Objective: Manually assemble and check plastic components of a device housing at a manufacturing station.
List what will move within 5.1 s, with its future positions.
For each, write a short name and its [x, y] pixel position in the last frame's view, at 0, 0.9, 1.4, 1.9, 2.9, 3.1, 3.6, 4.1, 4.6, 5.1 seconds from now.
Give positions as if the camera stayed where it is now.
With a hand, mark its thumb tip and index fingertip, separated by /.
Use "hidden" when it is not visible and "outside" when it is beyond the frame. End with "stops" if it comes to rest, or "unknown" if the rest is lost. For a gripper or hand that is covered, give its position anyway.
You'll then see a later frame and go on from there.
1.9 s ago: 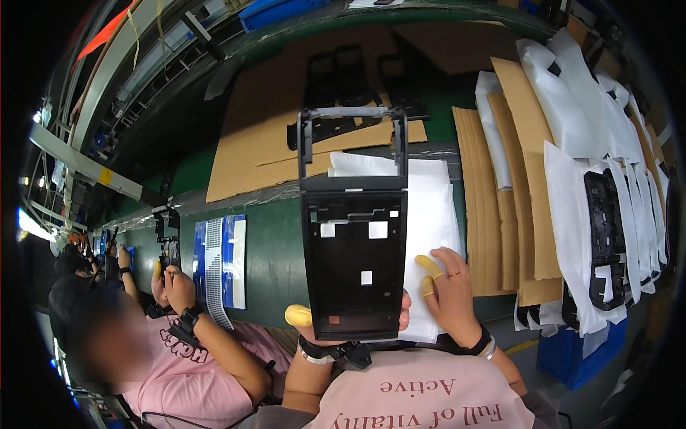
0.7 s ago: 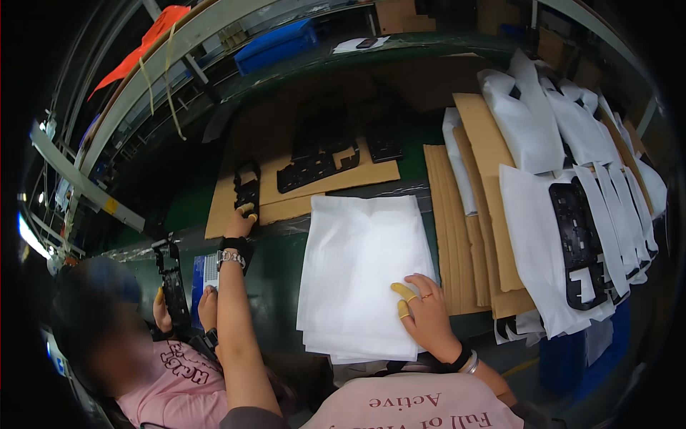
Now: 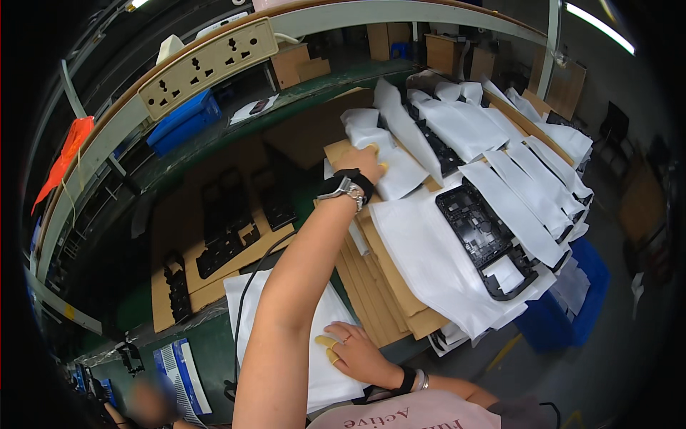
black plastic housing frame: hidden [308, 327] [308, 327] [304, 332] [275, 343] [279, 344] [253, 337] [205, 312] [175, 298] [175, 298]
black plastic housing frame: [482, 236] [482, 236] [482, 236] [482, 236] [482, 236] [482, 236] [482, 236] [482, 236] [482, 236] [466, 245]
white foam wrapping sheet: [386, 159] [274, 338] [272, 332] [272, 332] [289, 344] stops
white foam wrapping sheet: [434, 252] [434, 252] [434, 252] [434, 252] [434, 252] [434, 252] [434, 252] [434, 252] [434, 252] [427, 280]
left hand: [378, 165]/[370, 154] [288, 373]/[257, 347] [304, 378]/[270, 353] [289, 376]/[293, 364] [270, 374]/[278, 344] [250, 400]/[284, 366] [214, 358]/[272, 326] [202, 319]/[206, 301] [218, 254]/[209, 230] [364, 275]/[378, 267]
right hand: [332, 357]/[333, 350] [336, 352]/[327, 332] [335, 356]/[325, 343] [334, 356]/[330, 346] [329, 363]/[326, 347] [335, 362]/[328, 345] [336, 357]/[331, 341] [336, 355]/[330, 339] [336, 358]/[327, 346] [326, 361]/[321, 347]

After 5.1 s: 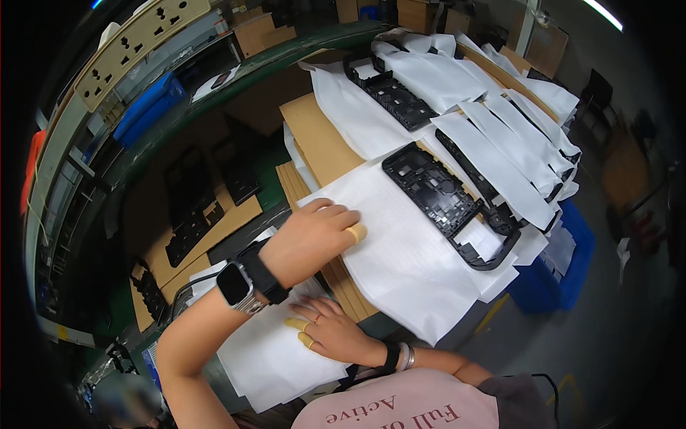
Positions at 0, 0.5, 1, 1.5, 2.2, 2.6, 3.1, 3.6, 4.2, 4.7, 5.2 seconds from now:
black plastic housing frame: [445, 204] [430, 219] [430, 219] [430, 219] [434, 235] [345, 239] [265, 275] [228, 274] [180, 306] [183, 318] [192, 320]
white foam wrapping sheet: [402, 245] [262, 325] [267, 319] [262, 326] [232, 342] stops
left hand: [332, 243]/[347, 233] [217, 332]/[227, 319] [237, 329]/[248, 317] [275, 345]/[275, 302] [387, 264]/[395, 215] [324, 327]/[322, 281] [223, 344]/[278, 306] [183, 271]/[241, 244] [152, 311]/[183, 281] [149, 335]/[179, 292] [156, 341]/[192, 295]
right hand: [304, 338]/[298, 324] [312, 328]/[302, 308] [303, 346]/[295, 307] [305, 340]/[298, 313] [308, 339]/[306, 327] [306, 338]/[297, 320] [312, 342]/[301, 324] [316, 333]/[311, 326] [321, 331]/[304, 319] stops

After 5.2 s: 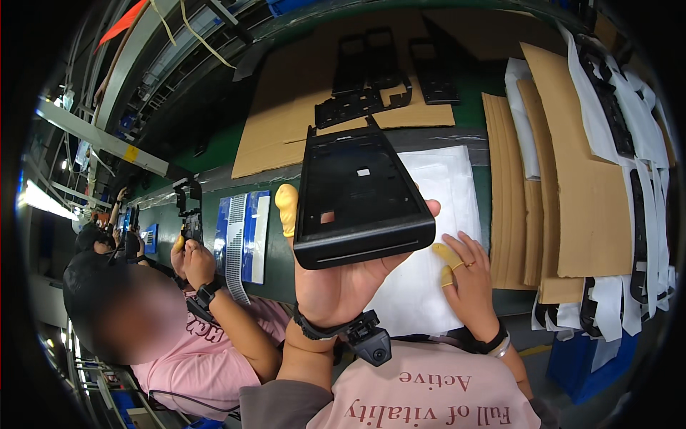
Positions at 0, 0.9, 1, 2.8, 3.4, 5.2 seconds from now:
black plastic housing frame: [359, 195] [283, 105] [278, 102] [285, 121] hidden hidden
black plastic housing frame: [609, 107] [609, 107] [609, 107] [397, 223] [355, 218] hidden
left hand: [294, 200]/[382, 166] [291, 129]/[272, 123] [295, 128]/[275, 122] [411, 297]/[391, 237] [319, 276]/[404, 264] [397, 84]/[402, 53]
right hand: [449, 272]/[443, 248] [441, 272]/[442, 263] [443, 271]/[442, 258] [437, 275]/[438, 254] [434, 280]/[442, 261] [427, 275]/[429, 259]

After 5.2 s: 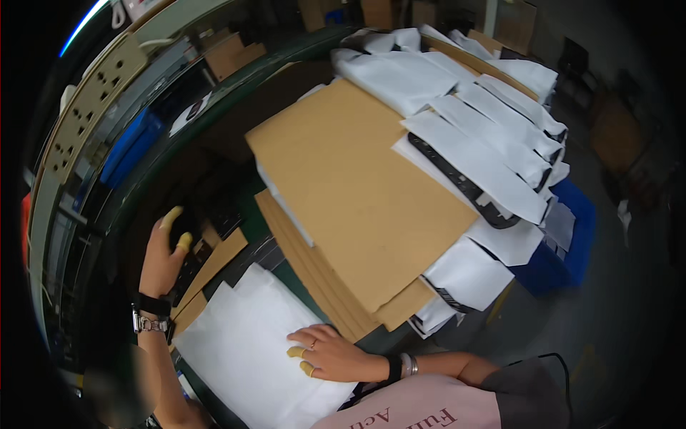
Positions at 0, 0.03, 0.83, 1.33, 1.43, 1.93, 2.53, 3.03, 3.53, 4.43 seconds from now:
black plastic housing frame: [456, 180] [456, 180] [447, 204] [235, 370] [239, 360] [269, 354] [229, 388] [228, 391] [223, 386] [154, 322]
white foam wrapping sheet: [477, 166] [477, 166] [440, 185] [264, 353] [266, 360] [237, 355] stops
left hand: [183, 256]/[171, 228] [211, 225]/[208, 190] [387, 246]/[371, 202] [234, 387]/[231, 370] [251, 379]/[226, 366] [315, 391]/[268, 378] outside/[269, 399] [233, 415]/[260, 396] [228, 419]/[259, 395] [142, 331]/[152, 322]
right hand: [307, 368]/[301, 356] [308, 367]/[301, 355] [297, 365]/[284, 354] [314, 356]/[299, 345] [313, 356]/[298, 345] [308, 363]/[290, 345] [315, 369]/[308, 354] [318, 367]/[301, 349] stops

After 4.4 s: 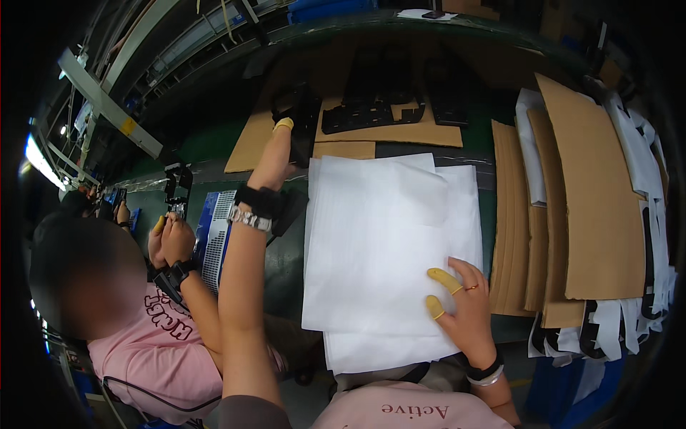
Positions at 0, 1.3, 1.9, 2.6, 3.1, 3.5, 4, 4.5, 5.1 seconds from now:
black plastic housing frame: hidden hidden [583, 163] [432, 248] [421, 259] [413, 255] [400, 250] [364, 261] [360, 263]
white foam wrapping sheet: hidden [637, 239] [586, 185] [387, 261] [382, 236] [389, 253] stops
left hand: [279, 123]/[295, 126] [621, 191]/[627, 166] [555, 241]/[566, 228] [447, 356]/[457, 313] [388, 298]/[362, 252] [347, 300]/[322, 268] [385, 327]/[366, 266] [273, 333]/[377, 285] [294, 340]/[377, 294]
right hand: [433, 300]/[436, 276] [406, 294]/[413, 265] [418, 295]/[426, 273] [433, 297]/[440, 276] [430, 298]/[447, 262] [430, 299]/[441, 271] [432, 302]/[437, 277] [428, 303]/[437, 277] unknown

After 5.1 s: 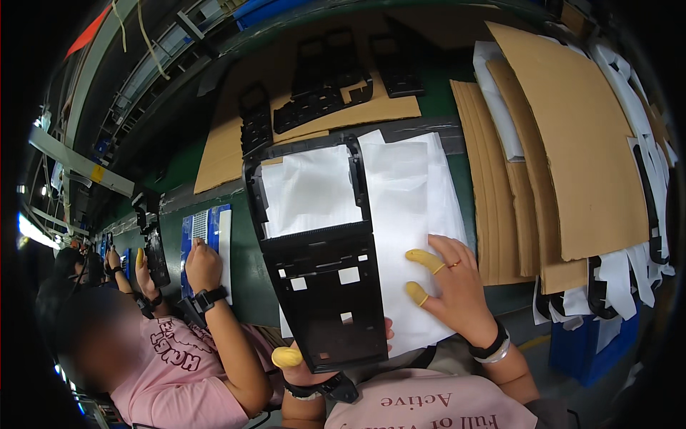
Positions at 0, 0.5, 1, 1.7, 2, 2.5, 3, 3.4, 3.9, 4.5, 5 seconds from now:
black plastic housing frame: [322, 263] [345, 246] stops
thin yellowish tape strip: [146, 38] [146, 38] [146, 38] outside outside [118, 17] [118, 17] hidden hidden [136, 12] [113, 3]
left hand: [269, 356]/[353, 289] [317, 317]/[281, 265] [123, 57]/[117, 61] [152, 23]/[133, 33] [159, 21]/[140, 26] [168, 61]/[172, 33] [158, 19]/[134, 21] [157, 6]/[132, 9] [177, 18]/[171, 9] [217, 34]/[198, 16] [202, 6]/outside

